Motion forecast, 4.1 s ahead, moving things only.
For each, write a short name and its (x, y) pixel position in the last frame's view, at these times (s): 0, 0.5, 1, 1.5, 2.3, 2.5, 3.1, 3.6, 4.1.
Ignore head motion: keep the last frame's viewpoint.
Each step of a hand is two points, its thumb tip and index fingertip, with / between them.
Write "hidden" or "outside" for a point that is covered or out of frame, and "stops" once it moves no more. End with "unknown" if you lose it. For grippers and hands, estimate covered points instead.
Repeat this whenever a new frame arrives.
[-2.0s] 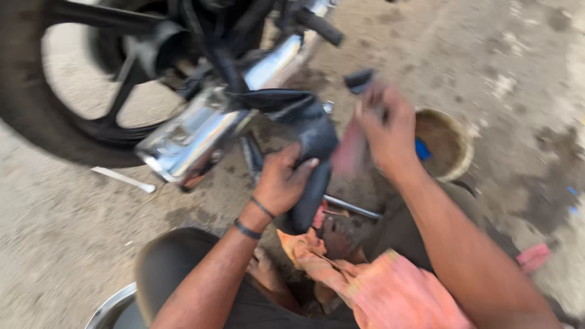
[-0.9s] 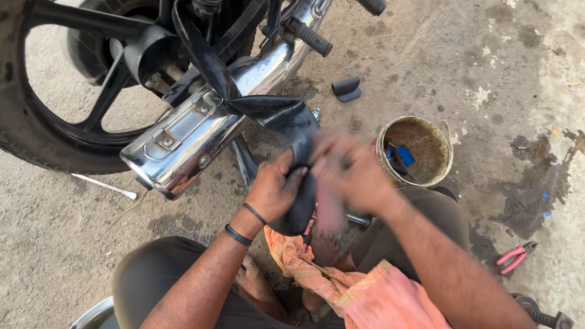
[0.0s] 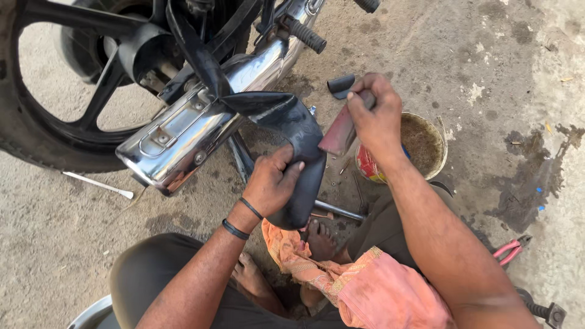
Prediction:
black rubber inner tube: (300, 135) (288, 123) (294, 132) (287, 121) (295, 124) (296, 126) (301, 130) (286, 109) (299, 125)
reddish sandpaper roll: (344, 126) (311, 200) (330, 131) (315, 198) (317, 140) (318, 173) (334, 127) (312, 181) (335, 120)
left hand: (301, 166)/(297, 160) (298, 165)/(293, 162) (301, 165)/(292, 164) (295, 168)/(290, 160) (297, 168)/(297, 146) (298, 167)/(299, 146) stops
right hand: (337, 114)/(342, 110) (315, 141)/(318, 129) (326, 119)/(327, 111) (319, 133)/(323, 126) (324, 122)/(326, 116) (319, 127)/(322, 122) (327, 113)/(329, 111) (313, 130)/(315, 121) (331, 103)/(331, 99)

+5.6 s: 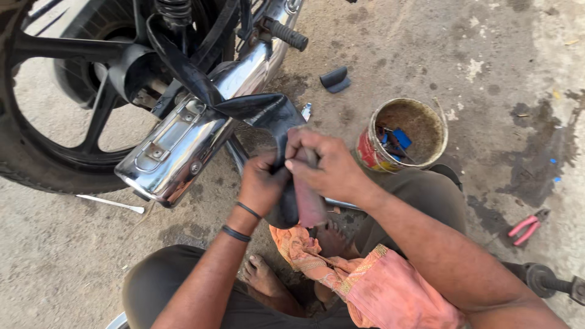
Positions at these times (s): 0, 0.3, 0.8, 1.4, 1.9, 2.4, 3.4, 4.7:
black rubber inner tube: (279, 128) (289, 131) (287, 133) (282, 129) (291, 141) (286, 136) (281, 125) (286, 134)
reddish sandpaper roll: (308, 190) (322, 182) (312, 146) (315, 186) (327, 118) (321, 192) (309, 177) (319, 171)
right hand: (300, 139)/(304, 133) (309, 136)/(313, 129) (313, 125)/(315, 121) (311, 133)/(313, 125) (326, 107)/(329, 103) (309, 126)/(313, 116) (313, 128)/(317, 119) (307, 127)/(314, 119)

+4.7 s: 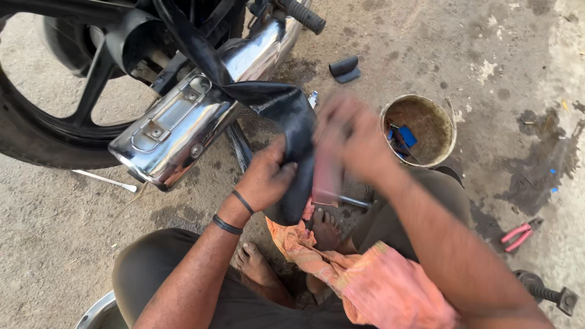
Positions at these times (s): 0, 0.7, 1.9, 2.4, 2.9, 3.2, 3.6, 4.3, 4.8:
black rubber inner tube: (295, 126) (305, 129) (288, 114) (301, 129) (284, 115) (288, 115) (286, 114) (281, 139) (283, 138)
reddish sandpaper roll: (328, 167) (341, 132) (318, 176) (339, 133) (318, 181) (314, 200) (315, 152) (442, 123) hidden
left hand: (292, 168)/(298, 146) (304, 163)/(293, 163) (299, 159)/(291, 158) (299, 161)/(294, 157) (296, 161)/(290, 157) (295, 163)/(295, 145) (294, 165)/(291, 150) (277, 170)/(280, 145) (280, 169)/(283, 149)
right hand: (320, 120)/(327, 112) (335, 120)/(339, 113) (321, 129)/(320, 121) (329, 119)/(332, 109) (317, 127)/(317, 119) (311, 143)/(311, 134) (313, 116)/(313, 108) (447, 111)/(456, 106) (377, 132)/(380, 130)

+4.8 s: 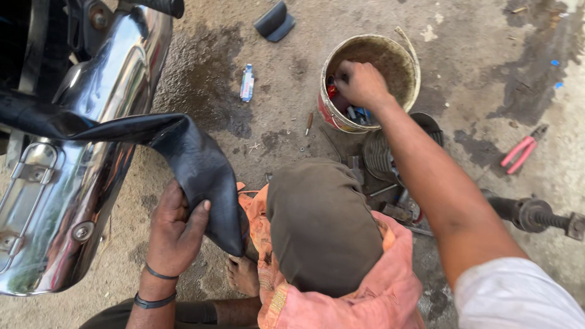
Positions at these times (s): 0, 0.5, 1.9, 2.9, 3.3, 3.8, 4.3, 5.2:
black rubber inner tube: (197, 164) (197, 165) (173, 176) (198, 168) (190, 175) stops
red and yellow glue tube: (332, 91) hidden (278, 153) (298, 72) (294, 79) (296, 79) (296, 81) (238, 138)
left hand: (207, 206)/(202, 178) (220, 218)/(184, 173) (246, 241)/(222, 217) (226, 213)/(217, 173) (224, 221)/(215, 178) (224, 222)/(215, 179) (232, 215)/(217, 176) (192, 237)/(203, 191)
right hand: (340, 87)/(344, 81) (345, 73)/(353, 64) (227, 216)/(211, 212) (218, 185)/(211, 163) (217, 189)/(211, 168) (218, 193)/(212, 170) (216, 210)/(205, 181) (238, 191)/(237, 163)

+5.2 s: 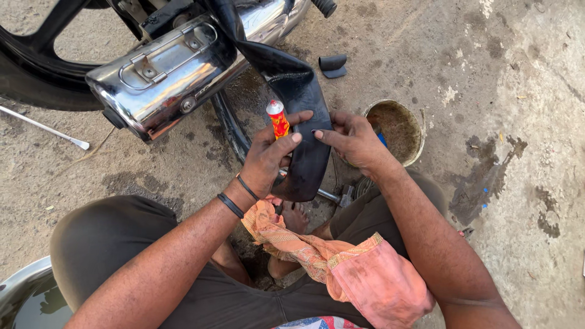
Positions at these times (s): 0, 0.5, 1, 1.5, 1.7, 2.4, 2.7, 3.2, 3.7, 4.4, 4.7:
black rubber inner tube: (302, 102) (302, 104) (303, 103) (302, 100) (305, 101) (295, 106) (289, 101) (283, 98) (285, 103) (289, 120) (290, 125)
red and yellow glue tube: (279, 122) (274, 128) (269, 133) (267, 130) (266, 132) (269, 123) (288, 133) (292, 137) (294, 138) (442, 79) (383, 138)
left hand: (297, 138)/(308, 117) (296, 138)/(308, 118) (289, 135)/(306, 118) (286, 132)/(303, 115) (284, 132)/(303, 115) (287, 136)/(298, 122) (294, 148)/(293, 132) (295, 154)/(298, 129) (293, 155)/(294, 126) (287, 152)/(290, 132) (259, 131)/(274, 138)
right hand: (317, 135)/(314, 121) (313, 132)/(325, 106) (308, 131)/(326, 96) (307, 130)/(325, 101) (308, 132)/(327, 106) (348, 115)/(343, 102) (319, 118)/(316, 108) (309, 129)/(299, 106) (300, 121)/(299, 106) (450, 80)/(451, 84) (428, 104)/(428, 98)

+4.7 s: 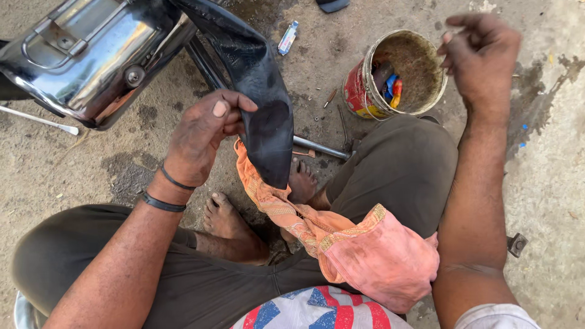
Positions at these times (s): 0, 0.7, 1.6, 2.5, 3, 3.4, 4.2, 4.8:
black rubber inner tube: (261, 91) (257, 82) (229, 110) (242, 98) (248, 93) (260, 85) (243, 53) (243, 53)
blue tire patch: (390, 85) (390, 85) (390, 85) (390, 85) hidden hidden (293, 52) (152, 33)
orange-handled scissors: hidden hidden hidden (402, 80) (370, 117) (381, 123) (341, 116) (208, 134)
small red and white bucket: (399, 76) (376, 92) (374, 108) stops
left hand: (219, 104)/(248, 109) (206, 82)/(239, 98) (173, 106)/(214, 130) (194, 96)/(227, 120) (201, 96)/(233, 116) (228, 98)/(244, 108) (296, 85)/(301, 52) (154, 48)/(183, 54)
right hand: (445, 36)/(445, 28) (357, 133)/(360, 129) (347, 103)/(349, 98) (407, 66)/(397, 66) (338, 107)/(339, 111) (347, 107)/(350, 105) (319, 59)/(318, 43) (197, 189)/(210, 186)

